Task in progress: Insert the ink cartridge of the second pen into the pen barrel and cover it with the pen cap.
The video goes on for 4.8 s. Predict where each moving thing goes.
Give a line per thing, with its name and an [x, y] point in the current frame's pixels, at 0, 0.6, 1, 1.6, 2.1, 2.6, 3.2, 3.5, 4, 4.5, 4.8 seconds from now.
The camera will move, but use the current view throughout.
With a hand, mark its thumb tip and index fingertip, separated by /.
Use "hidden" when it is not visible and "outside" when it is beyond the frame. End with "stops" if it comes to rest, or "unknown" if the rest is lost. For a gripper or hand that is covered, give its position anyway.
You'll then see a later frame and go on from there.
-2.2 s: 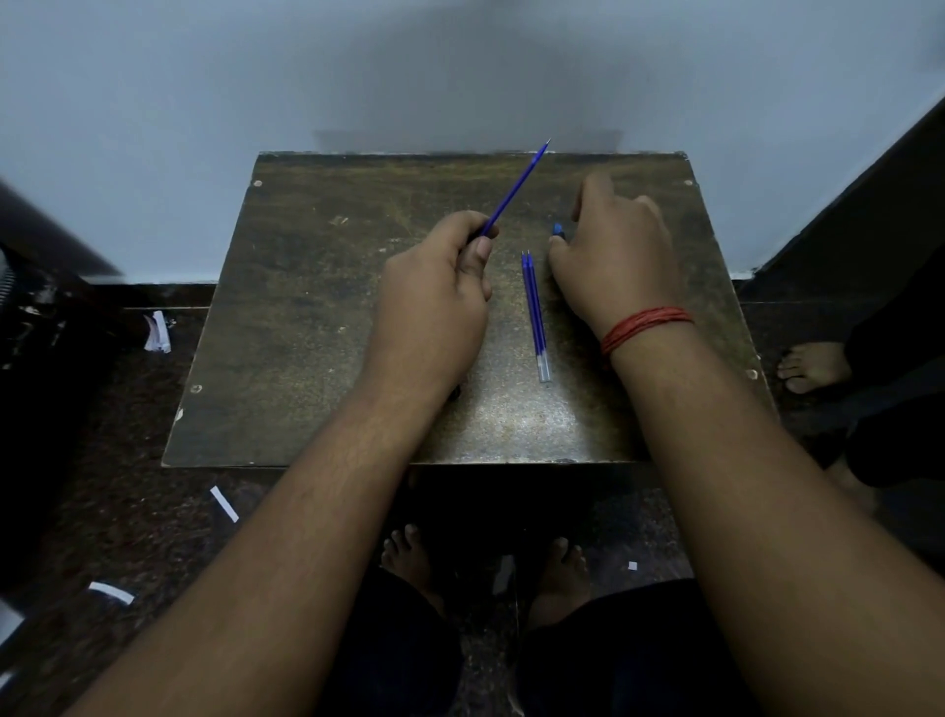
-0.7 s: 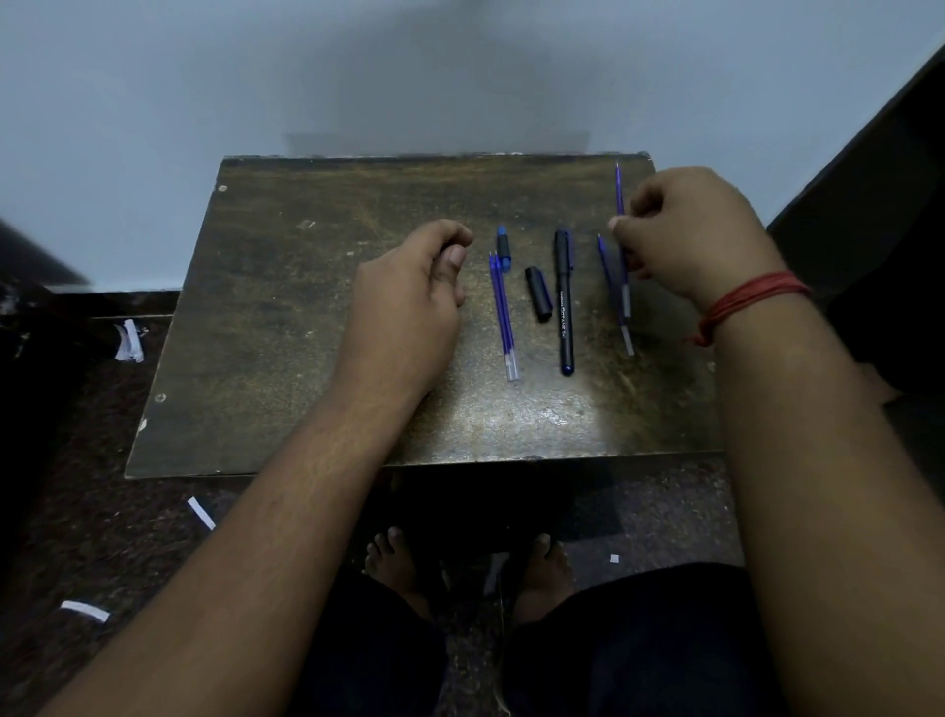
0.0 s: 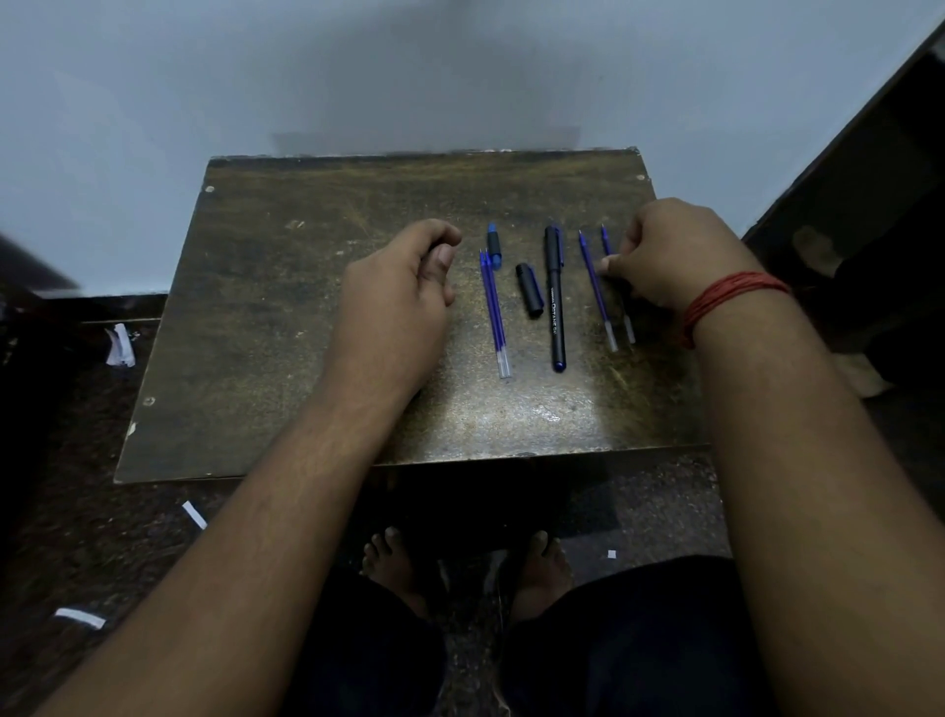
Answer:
blue ink refill: [617, 284] [609, 262] [602, 245] stops
blue ink refill: [498, 312] [498, 312] [495, 322] [496, 330] [483, 295] [497, 218] [508, 178] [489, 193] [462, 216] stops
left hand: [441, 247]/[460, 234] [429, 243]/[452, 234] [429, 241]/[449, 233] [429, 242]/[449, 231] [424, 240]/[445, 227] [440, 245]/[455, 253] [455, 251]/[458, 259] [455, 252]/[458, 257] [448, 247]/[454, 255] [442, 248]/[448, 255] [442, 250]/[445, 256]
right hand: [593, 262]/[624, 262] [498, 259]/[507, 265] [478, 274]/[500, 277] [496, 272]/[503, 277] [472, 268]/[506, 277] [484, 199]/[500, 186] [514, 169]/[512, 159] [489, 193]/[486, 177] [455, 206]/[452, 208] [521, 236]/[538, 248] [480, 235]/[500, 214]

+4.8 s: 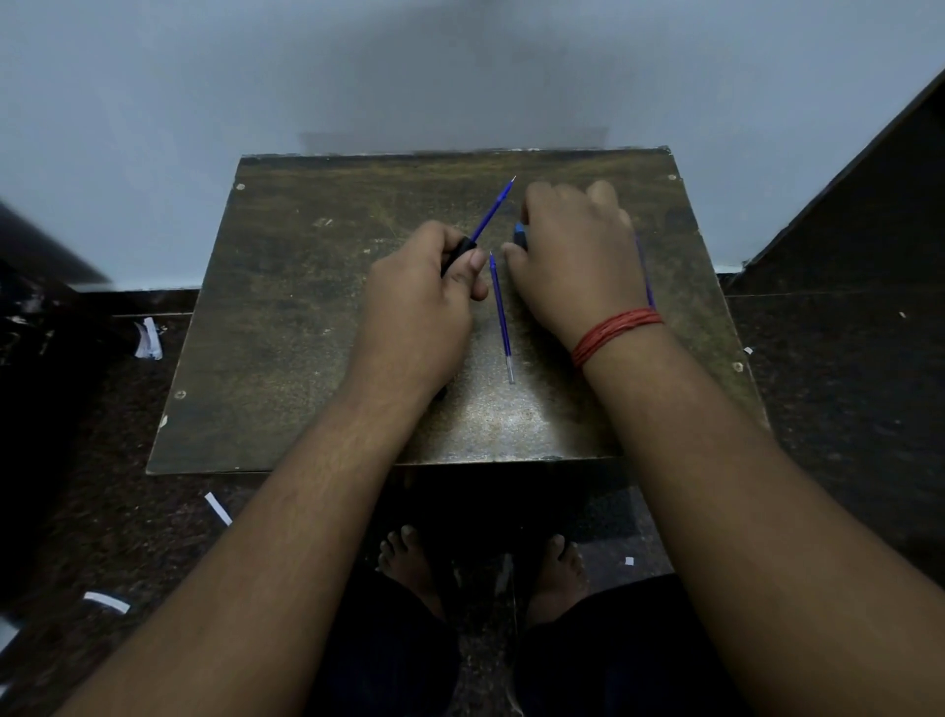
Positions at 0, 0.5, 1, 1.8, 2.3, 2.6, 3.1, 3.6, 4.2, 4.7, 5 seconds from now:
blue ink refill: [492, 213] [492, 212] [491, 217] [483, 230] hidden hidden hidden hidden hidden hidden hidden
black pen grip with blue tip: [520, 237] [542, 149] [549, 159] [513, 186] [493, 222] [514, 234] [501, 242] [503, 240] [503, 243] [511, 230] [505, 239]
left hand: [471, 249]/[473, 256] [473, 249]/[476, 256] [472, 248]/[478, 257] [477, 247]/[483, 253] [477, 254]/[479, 257] [485, 260]/[486, 260] [487, 258]/[489, 258] [487, 259]/[489, 258] [493, 258]/[492, 259] [482, 259]/[493, 258] [482, 262]/[490, 263]
right hand: [508, 235]/[529, 213] [546, 181]/[527, 157] [540, 168]/[549, 161] [505, 205]/[505, 187] [490, 244]/[487, 217] [488, 221]/[509, 253] [496, 202]/[510, 226] [503, 211]/[502, 209] [508, 214]/[517, 236] [512, 212]/[525, 223] [521, 218]/[522, 223]

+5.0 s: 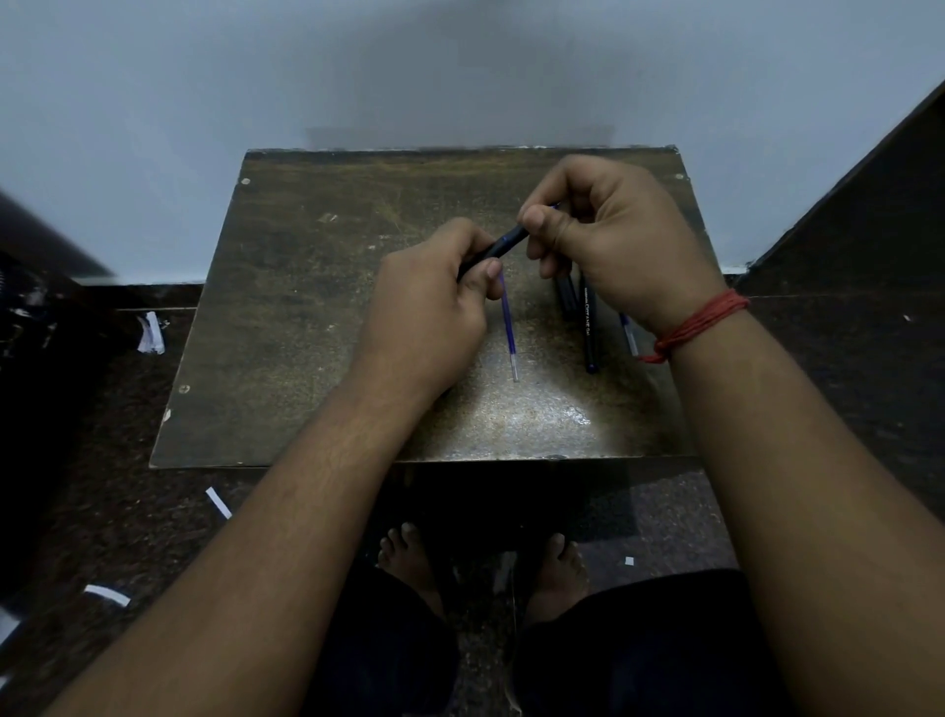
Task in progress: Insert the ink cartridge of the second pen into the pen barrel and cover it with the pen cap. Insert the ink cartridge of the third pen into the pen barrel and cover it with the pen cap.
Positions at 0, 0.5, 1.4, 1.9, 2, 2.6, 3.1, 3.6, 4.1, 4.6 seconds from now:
black pen barrel: [474, 260] [468, 258] [459, 255] [462, 255] [463, 256] [465, 254] [462, 240] [492, 258] [551, 321] [553, 325]
black pen grip with blue tip: [515, 235] [503, 237] [500, 219] [503, 220] [504, 221] hidden hidden hidden hidden hidden
black pen cap with blue clip: [565, 296] [565, 296] [549, 270] [570, 169] [563, 172] [509, 205] [497, 180] [517, 176] [545, 230] [546, 244]
black pen barrel: hidden hidden [443, 390] [443, 390] [443, 390] [443, 390] [443, 390] [443, 390] [443, 390] [440, 357]
left hand: [488, 259]/[496, 261] [475, 258]/[481, 259] [466, 254]/[471, 255] [469, 254]/[477, 253] [470, 255]/[478, 254] [472, 251]/[482, 251] [465, 238]/[474, 245] [499, 259]/[496, 248] [418, 235]/[425, 240] [439, 262]/[417, 268]
right hand: [528, 216]/[529, 220] [511, 208]/[521, 225] [551, 257]/[553, 251] [600, 149]/[590, 142] [595, 154]/[587, 145] [529, 192]/[525, 183] [472, 213]/[506, 137] [496, 203]/[527, 188] [550, 243]/[566, 220] [553, 248]/[569, 227]

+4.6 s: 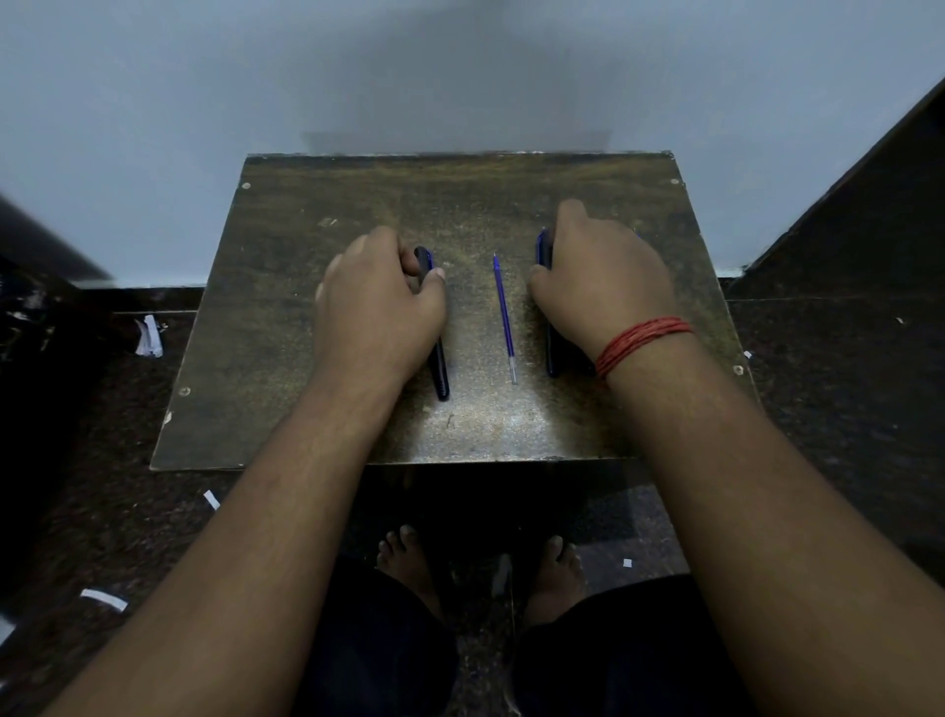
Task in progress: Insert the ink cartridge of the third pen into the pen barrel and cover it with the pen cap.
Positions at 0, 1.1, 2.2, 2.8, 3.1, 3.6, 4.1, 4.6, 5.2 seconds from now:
black pen barrel: [439, 359] [457, 248] [469, 257] [464, 261] [459, 257] [422, 248] [423, 249] [425, 249] [451, 264]
black pen cap with blue clip: [425, 262] [492, 211] [523, 220] [516, 223] [517, 218] [569, 207] [545, 247] [522, 285] [522, 285]
black pen grip with blue tip: hidden hidden hidden hidden hidden [443, 220] [450, 218] [451, 219] [486, 237]
left hand: [438, 266]/[416, 272] [474, 238]/[460, 245] [488, 245]/[477, 260] [486, 246]/[477, 266] [482, 247]/[485, 261] [423, 237]/[432, 249] [431, 235]/[440, 251] [432, 235]/[441, 251] [467, 251]/[465, 269]
right hand: [550, 252]/[566, 231] [515, 163]/[514, 201] [503, 213]/[509, 221] [503, 218]/[508, 225] [513, 211]/[518, 217] [563, 212]/[585, 207] [513, 241]/[526, 239] [562, 190]/[576, 204] [498, 187]/[501, 226]

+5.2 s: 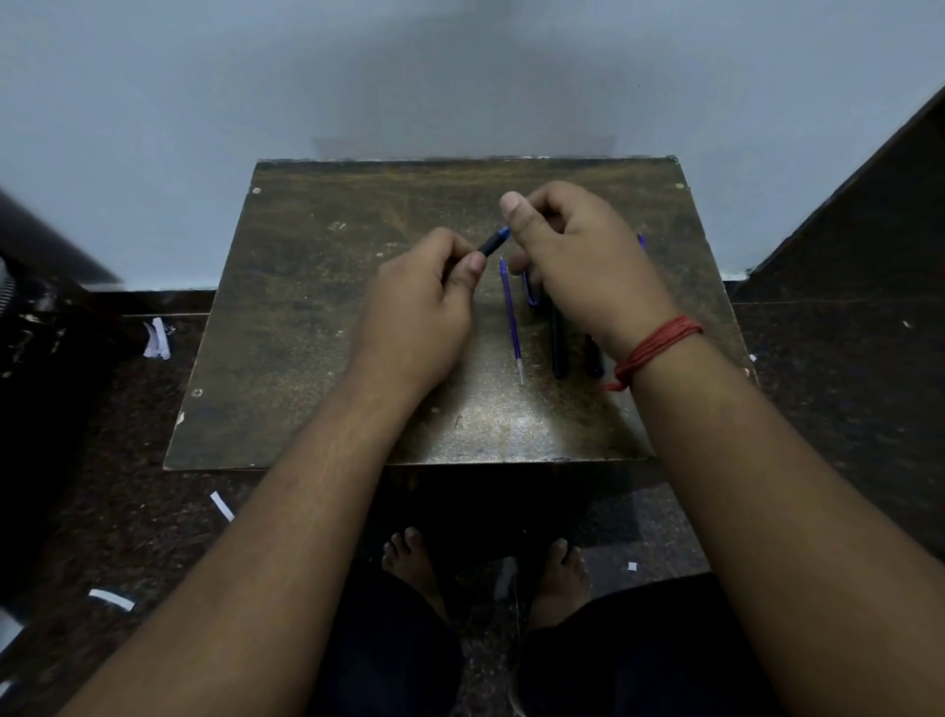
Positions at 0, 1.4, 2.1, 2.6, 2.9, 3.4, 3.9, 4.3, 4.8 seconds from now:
black pen barrel: [461, 268] [468, 268] [473, 268] [475, 260] [454, 243] [448, 241] [449, 243] [463, 245] [477, 251]
black pen grip with blue tip: [495, 241] [508, 252] [513, 249] [557, 214] [605, 173] [545, 256] [523, 308] [537, 331] [537, 331]
thin dark ink refill: hidden hidden hidden [518, 237] [499, 200] [487, 197] [488, 198] [506, 201] [526, 207]
left hand: [476, 254]/[474, 272] [479, 262]/[495, 271] [482, 262]/[499, 265] [471, 256]/[499, 243] [441, 246]/[469, 234] [434, 241]/[459, 229] [435, 244]/[464, 234] [453, 244]/[479, 234] [469, 251]/[499, 243]
right hand: [507, 192]/[510, 230] [504, 221]/[515, 230] [518, 237]/[511, 233] [574, 211]/[561, 199] [622, 169]/[644, 154] [543, 267]/[547, 240] [527, 300]/[536, 264] [524, 206]/[532, 228] [502, 225]/[504, 241]

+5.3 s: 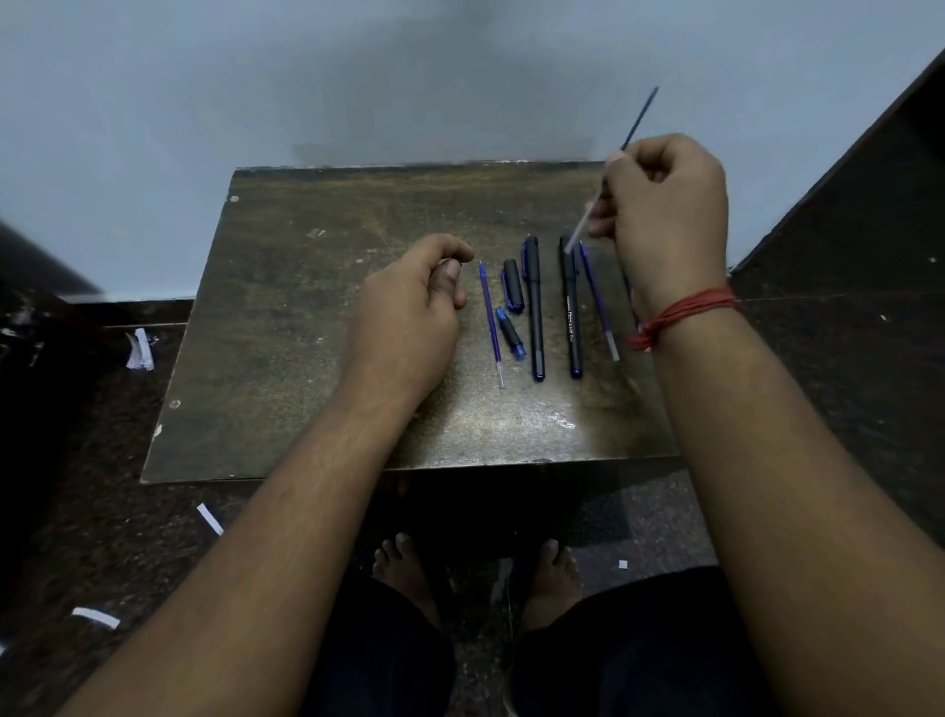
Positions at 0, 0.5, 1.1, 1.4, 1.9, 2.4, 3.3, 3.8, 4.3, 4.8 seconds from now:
blue ink refill: [492, 322] [492, 322] [492, 322] [492, 322] [470, 280] [479, 295] [534, 205] [525, 206] [523, 211] [473, 230]
thin dark ink refill: [613, 169] [609, 264] [599, 248] [593, 239] [593, 239] [593, 239] hidden hidden hidden hidden
left hand: [448, 260]/[476, 252] [442, 263]/[469, 253] [431, 258]/[452, 244] [421, 256]/[438, 252] [421, 259]/[441, 255] [435, 258]/[458, 256] [448, 271]/[458, 259] [449, 271]/[459, 259] [451, 271]/[459, 260] [449, 265]/[461, 251]
right hand: [625, 162]/[618, 166] [619, 242]/[616, 255] [568, 226]/[574, 234] [486, 253]/[497, 254] [471, 271]/[491, 272] [457, 249]/[477, 265] [560, 179]/[558, 182] [550, 177]/[545, 177] [555, 184]/[542, 181] [473, 218]/[468, 232]

